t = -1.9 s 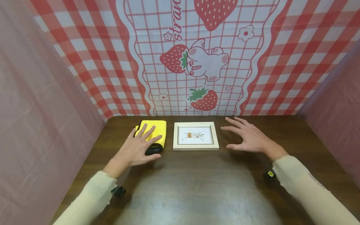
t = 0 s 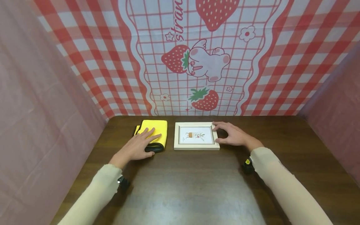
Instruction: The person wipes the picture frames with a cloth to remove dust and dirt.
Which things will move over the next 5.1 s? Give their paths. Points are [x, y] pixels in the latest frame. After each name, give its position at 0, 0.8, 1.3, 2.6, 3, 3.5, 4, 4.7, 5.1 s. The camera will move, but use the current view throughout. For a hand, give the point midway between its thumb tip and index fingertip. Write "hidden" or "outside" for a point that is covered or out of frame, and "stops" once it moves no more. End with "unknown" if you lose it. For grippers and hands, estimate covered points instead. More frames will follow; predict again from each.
yellow cloth with black trim: [151, 134] [151, 134] [151, 134] [152, 133] [152, 132] [152, 132] [157, 134] [166, 142] [167, 144]
left hand: [162, 143] [162, 141] [161, 141] [161, 137] [160, 136] [159, 134] [163, 136] [173, 148] [176, 152]

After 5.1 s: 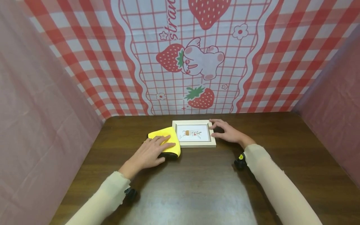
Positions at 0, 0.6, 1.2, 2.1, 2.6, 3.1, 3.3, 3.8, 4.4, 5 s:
yellow cloth with black trim: [164, 142] [165, 143] [172, 143] [189, 143] [198, 143] [198, 144] [197, 144] [194, 144] [185, 144] [174, 144]
left hand: [173, 151] [177, 151] [186, 151] [206, 150] [216, 150] [216, 150] [215, 150] [212, 150] [201, 149] [189, 149]

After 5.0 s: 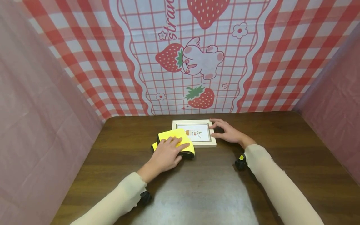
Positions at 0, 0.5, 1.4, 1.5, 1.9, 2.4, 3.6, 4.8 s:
yellow cloth with black trim: [174, 144] [174, 144] [182, 144] [184, 144] [192, 144] [199, 144] [196, 144] [173, 145]
left hand: [189, 149] [188, 148] [199, 149] [201, 149] [210, 148] [218, 149] [213, 149] [187, 148]

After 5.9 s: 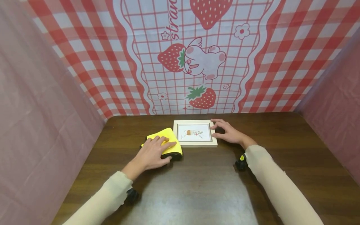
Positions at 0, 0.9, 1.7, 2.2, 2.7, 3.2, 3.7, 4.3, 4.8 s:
yellow cloth with black trim: [163, 144] [164, 149] [169, 149] [169, 149] [170, 149] [175, 149] [183, 149] [194, 149] [199, 150]
left hand: [177, 149] [179, 144] [184, 144] [182, 142] [183, 143] [190, 142] [199, 142] [209, 142] [216, 141]

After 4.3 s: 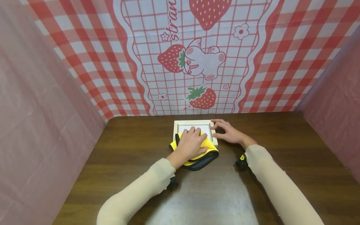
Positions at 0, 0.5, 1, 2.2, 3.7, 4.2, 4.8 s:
yellow cloth with black trim: [195, 149] [199, 150] [199, 150] [181, 150] [182, 150] [191, 149] [201, 149]
left hand: [210, 142] [216, 141] [215, 141] [195, 143] [196, 143] [207, 143] [219, 141]

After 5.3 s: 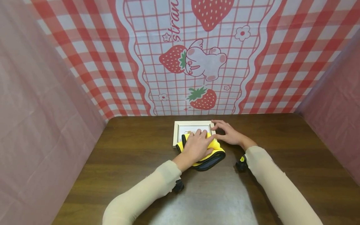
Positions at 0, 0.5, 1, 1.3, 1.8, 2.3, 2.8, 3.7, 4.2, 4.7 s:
yellow cloth with black trim: [201, 150] [195, 151] [185, 150] [178, 151] [176, 150] [165, 145] [165, 145] [165, 141] [166, 136] [167, 132]
left hand: [218, 142] [209, 144] [199, 143] [192, 144] [189, 143] [178, 138] [178, 140] [179, 135] [180, 129] [180, 125]

